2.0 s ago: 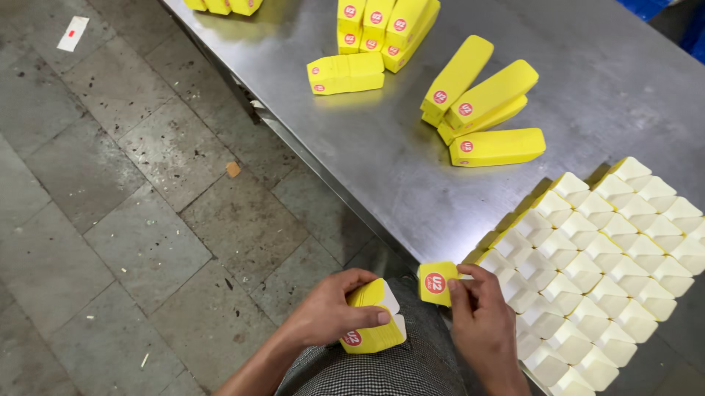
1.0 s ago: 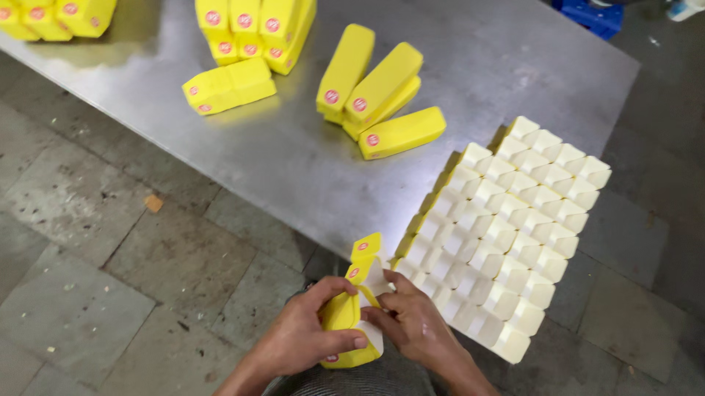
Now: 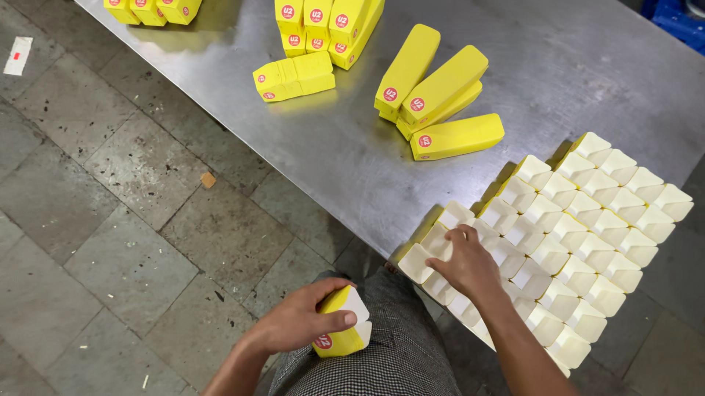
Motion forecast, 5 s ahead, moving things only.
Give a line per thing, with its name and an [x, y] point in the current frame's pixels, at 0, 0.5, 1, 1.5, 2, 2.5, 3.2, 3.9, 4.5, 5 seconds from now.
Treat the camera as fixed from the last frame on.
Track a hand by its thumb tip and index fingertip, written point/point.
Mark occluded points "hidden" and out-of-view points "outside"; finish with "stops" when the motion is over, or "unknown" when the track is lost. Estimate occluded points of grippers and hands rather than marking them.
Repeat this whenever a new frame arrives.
short stack of yellow paper cups: [340, 323] [362, 321] [387, 311] [380, 300] [380, 300] [360, 295] [326, 291] [320, 315] [356, 300] [369, 291]
long stack of yellow paper cups: [457, 137] [457, 137] [457, 137] [457, 137] [457, 137] [423, 84] stops
long stack of yellow paper cups: [445, 85] [445, 85] [445, 85] [445, 85] [445, 85] [419, 41] [414, 35] stops
long stack of yellow paper cups: [408, 66] [408, 66] [408, 66] [408, 66] [408, 66] [384, 23] [378, 17] stops
long stack of yellow paper cups: [444, 110] [444, 110] [444, 110] [444, 110] [444, 110] [405, 68] stops
bunch of yellow cups, white inside: hidden hidden [400, 273] [576, 135] [560, 141] stops
bunch of yellow cups, white inside: hidden hidden hidden hidden hidden hidden [359, 261] [361, 261] [500, 165] [493, 174]
left hand: [352, 317]/[350, 288] [378, 322]/[369, 289] [402, 317]/[391, 277] [394, 302]/[379, 278] [391, 307]/[388, 285] [372, 297]/[369, 277] [334, 289]/[330, 262] [320, 334]/[335, 280] [369, 300]/[357, 261] [377, 293]/[376, 264]
right hand: [430, 263]/[448, 237] [379, 323]/[376, 332] [405, 297]/[409, 297] [581, 136]/[581, 131] [511, 139]/[523, 129] [410, 94]/[424, 88] [384, 262]/[387, 248] [376, 268]/[378, 258] [492, 183]/[508, 171] [469, 187]/[488, 166]

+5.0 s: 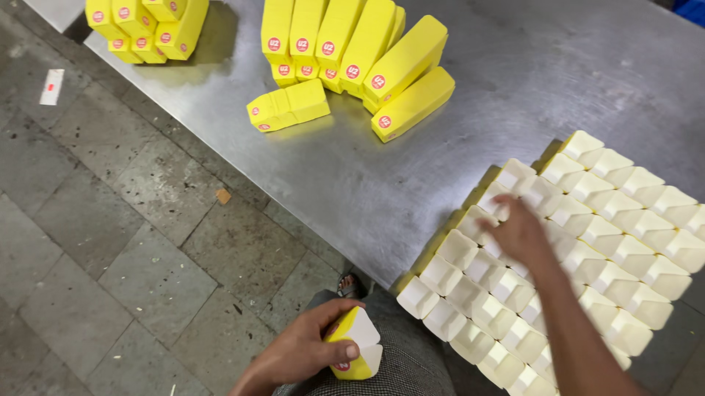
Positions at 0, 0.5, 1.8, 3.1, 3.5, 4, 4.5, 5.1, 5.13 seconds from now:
short stack of yellow paper cups: [355, 343] [367, 332] [355, 333] [263, 297] hidden hidden hidden hidden hidden
long stack of yellow paper cups: [414, 105] [414, 105] [414, 105] [340, 229] [305, 293] [229, 378] [231, 384] [229, 389] [230, 389]
left hand: [360, 349]/[366, 310] [382, 337]/[374, 295] [367, 332]/[349, 299] [242, 267]/[270, 278] [248, 291]/[260, 285] [221, 374]/[254, 312] [241, 365]/[264, 326] [232, 392]/[258, 321] [232, 393]/[260, 323]
right hand: [467, 219]/[489, 195] [384, 333]/[379, 344] [535, 140]/[545, 134] [345, 253]/[346, 204] [326, 303]/[306, 255] [296, 348]/[293, 330] [331, 310]/[344, 292] [338, 287]/[343, 284] [331, 292]/[336, 286]

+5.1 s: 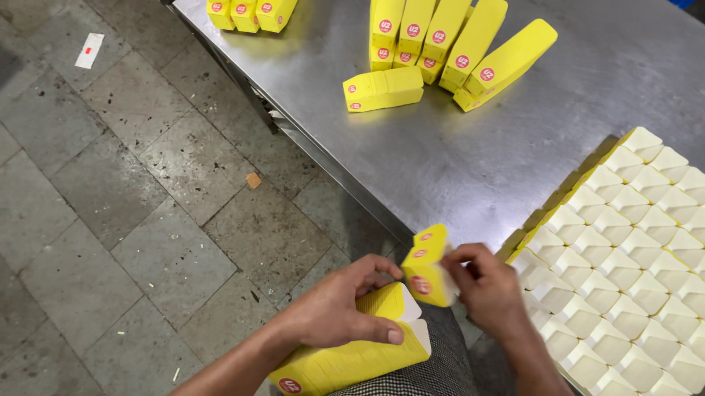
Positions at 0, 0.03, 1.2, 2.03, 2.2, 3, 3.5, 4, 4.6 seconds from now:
long stack of yellow paper cups: [352, 346] [353, 347] [343, 347] [359, 341] [359, 342] [379, 343] [393, 305] [391, 294] [375, 283]
bunch of yellow cups, white inside: [430, 266] [426, 267] [499, 243] stops
bunch of yellow cups, white inside: hidden hidden hidden [441, 285] [418, 284] [432, 260] [563, 176] stops
left hand: [398, 338]/[399, 277] [398, 339]/[401, 280] [394, 314]/[389, 292] [405, 329]/[406, 291] [405, 329]/[406, 288] [428, 327]/[423, 284] [443, 272]/[426, 243] [446, 268]/[434, 248] [426, 259]/[423, 236]
right hand: [447, 262]/[449, 261] [444, 265]/[445, 260] [493, 259]/[508, 241] [457, 283]/[457, 271] [434, 298]/[428, 294] [440, 302]/[452, 306] [548, 191]/[566, 173] [471, 265]/[462, 255] [474, 238]/[472, 230]

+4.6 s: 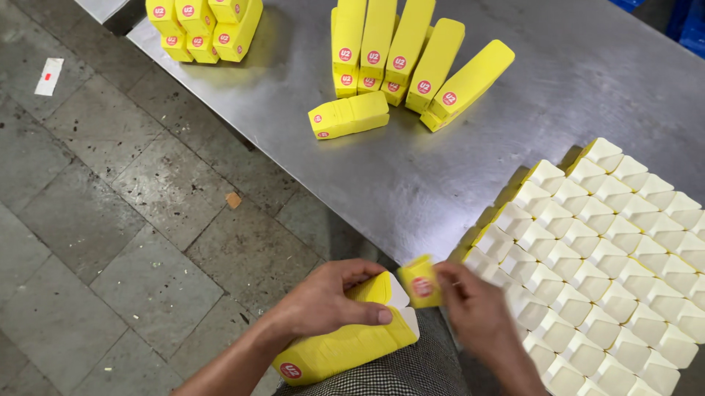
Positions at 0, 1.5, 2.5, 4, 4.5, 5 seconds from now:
long stack of yellow paper cups: [347, 333] [366, 338] [308, 351] [293, 353] [289, 354] [288, 359]
bunch of yellow cups, white inside: [422, 282] [571, 145] stops
bunch of yellow cups, white inside: hidden hidden [393, 272] [451, 246] stops
left hand: [390, 318]/[391, 283] [407, 321]/[395, 285] [345, 346]/[346, 286] [327, 347]/[335, 305] [321, 333]/[326, 303] [320, 355]/[322, 291]
right hand: [442, 277]/[441, 268] [419, 331]/[411, 330] [403, 269]/[407, 266] [359, 347]/[355, 345] [400, 285]/[410, 270] [391, 268]/[396, 265]

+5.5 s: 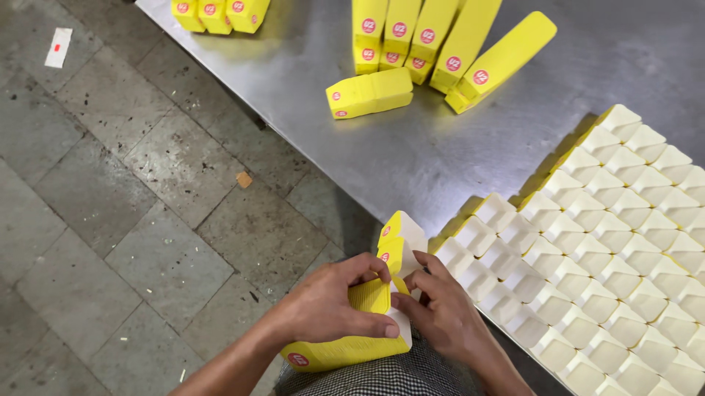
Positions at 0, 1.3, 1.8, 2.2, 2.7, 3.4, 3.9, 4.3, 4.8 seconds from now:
long stack of yellow paper cups: [348, 332] [357, 297] [353, 284] [363, 285] [379, 285] [345, 297] [300, 303] [287, 312] [284, 320]
bunch of yellow cups, white inside: [401, 249] [534, 168] stops
bunch of yellow cups, white inside: hidden hidden [411, 250] [509, 183] [586, 111] stops
bunch of yellow cups, white inside: hidden hidden hidden hidden hidden [401, 293] [355, 256] [355, 239] [366, 255]
left hand: [389, 331]/[381, 279] [390, 291]/[390, 250] [382, 273]/[386, 243] [391, 275]/[392, 230] [381, 290]/[378, 256] [378, 293]/[373, 252] [329, 298]/[333, 256] [312, 314]/[325, 261] [320, 309]/[321, 267]
right hand: [398, 300]/[407, 291] [410, 300]/[405, 304] [430, 251]/[425, 242] [531, 195]/[545, 165] [576, 110]/[582, 108] [397, 288]/[400, 303] [364, 272]/[371, 271] [373, 250]/[362, 239] [370, 272]/[384, 280]

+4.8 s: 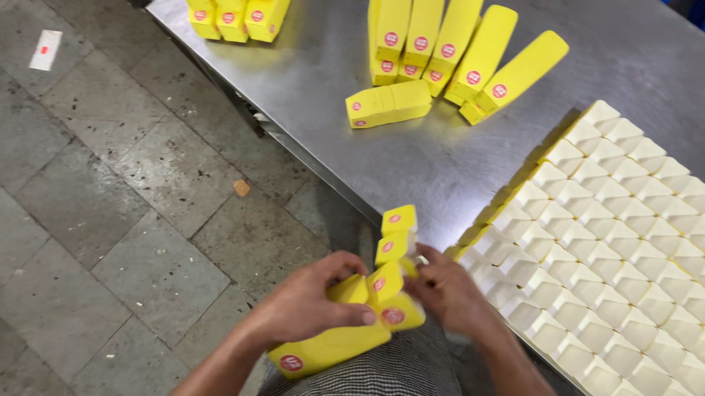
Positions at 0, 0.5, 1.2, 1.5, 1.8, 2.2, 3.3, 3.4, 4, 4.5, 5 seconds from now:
long stack of yellow paper cups: [331, 332] [322, 332] [336, 321] [330, 319] [335, 320] [348, 320] [382, 280] [386, 271] [345, 257] [359, 255] [379, 266]
bunch of yellow cups, white inside: [397, 264] [466, 224] stops
bunch of yellow cups, white inside: hidden hidden hidden [414, 263] [378, 272] [395, 252] [524, 160] stops
bunch of yellow cups, white inside: hidden hidden hidden hidden hidden hidden hidden hidden [429, 218] [454, 195] [574, 105]
left hand: [370, 320]/[362, 277] [358, 308]/[348, 283] [369, 317]/[370, 271] [360, 308]/[359, 269] [363, 320]/[351, 271] [375, 323]/[377, 272] [414, 262]/[400, 236] [416, 257]/[400, 239] [375, 246]/[372, 218] [388, 241]/[379, 216] [392, 261]/[371, 242]
right hand: [403, 281]/[414, 289] [464, 247]/[472, 228] [385, 313]/[375, 321] [431, 258]/[433, 246] [388, 278]/[392, 276] [411, 271]/[407, 262] [498, 179]/[510, 162] [457, 237]/[440, 218] [443, 219]/[442, 211] [489, 190]/[482, 170] [565, 97]/[571, 96]

